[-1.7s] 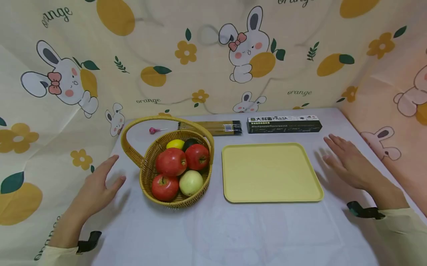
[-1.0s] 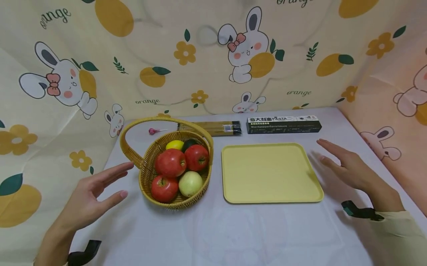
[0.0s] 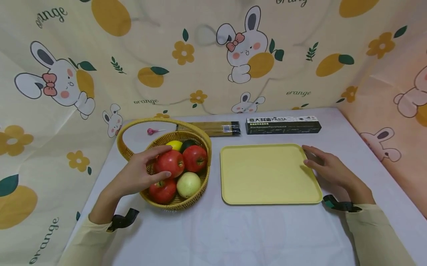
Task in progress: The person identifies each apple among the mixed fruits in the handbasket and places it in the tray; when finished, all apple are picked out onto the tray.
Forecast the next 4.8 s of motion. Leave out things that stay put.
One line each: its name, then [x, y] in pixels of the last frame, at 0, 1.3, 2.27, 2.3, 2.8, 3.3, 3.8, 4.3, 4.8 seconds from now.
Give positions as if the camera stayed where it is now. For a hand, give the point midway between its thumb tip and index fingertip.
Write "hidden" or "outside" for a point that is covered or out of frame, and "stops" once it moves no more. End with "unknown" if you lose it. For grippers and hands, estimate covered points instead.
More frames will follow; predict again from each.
red apple: [171, 164] [205, 174] [278, 158] [279, 158] [287, 157] stops
left hand: [176, 161] [210, 173] [284, 156] [285, 156] [293, 154] [293, 151] [291, 161] [241, 179] [193, 160]

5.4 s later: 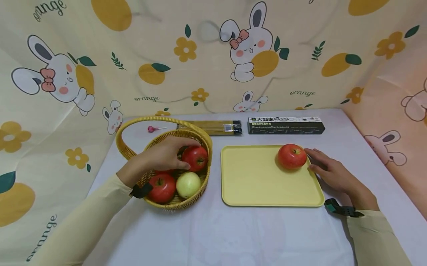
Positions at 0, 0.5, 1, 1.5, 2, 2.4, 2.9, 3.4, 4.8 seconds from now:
red apple: [195, 158] [195, 158] [188, 154] [187, 169] [221, 170] [245, 158] [266, 148] [267, 149] [268, 157]
left hand: [199, 157] [200, 158] [192, 152] [190, 168] [223, 168] [248, 155] [269, 145] [271, 145] [278, 154]

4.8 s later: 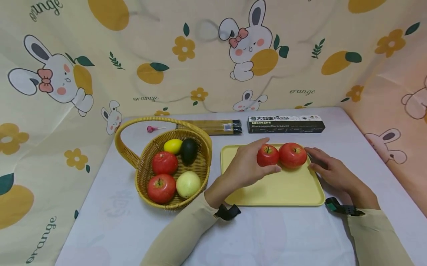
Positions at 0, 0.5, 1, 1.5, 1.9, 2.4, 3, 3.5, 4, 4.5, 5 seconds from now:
red apple: [161, 188] [161, 188] [161, 188] [162, 189] [166, 188] [168, 190] [168, 183] [186, 183] [222, 186] [259, 186] [285, 185]
left hand: [278, 153] [249, 183] [186, 185] [163, 187] [172, 182] [178, 186] [175, 180] [193, 181] [230, 186] [267, 186] [294, 184]

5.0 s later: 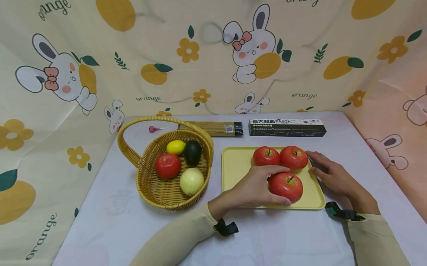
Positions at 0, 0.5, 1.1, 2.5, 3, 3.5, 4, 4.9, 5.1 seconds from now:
red apple: [286, 188] [297, 188] stops
left hand: [295, 186] [305, 185] [306, 188] [201, 181] [168, 163] [173, 161] [178, 161] [176, 162] [173, 162]

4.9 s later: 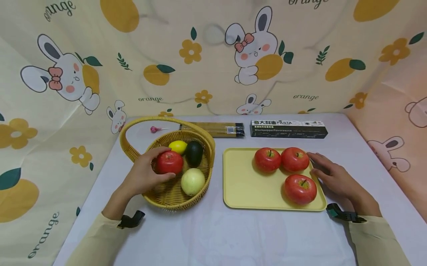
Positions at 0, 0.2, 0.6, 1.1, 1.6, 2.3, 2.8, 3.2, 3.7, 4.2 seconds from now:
red apple: [169, 164] [167, 163] [175, 169] [207, 181] [240, 190] [262, 187] [266, 187] [266, 187] [270, 188] [271, 189]
left hand: [177, 162] [174, 162] [182, 168] [214, 181] [248, 190] [270, 184] [275, 185] [274, 185] [276, 185] [240, 177]
right hand: [310, 161] [310, 161] [311, 162] [310, 162] [310, 162] [311, 162] [311, 161] [310, 161] [310, 161] [321, 155]

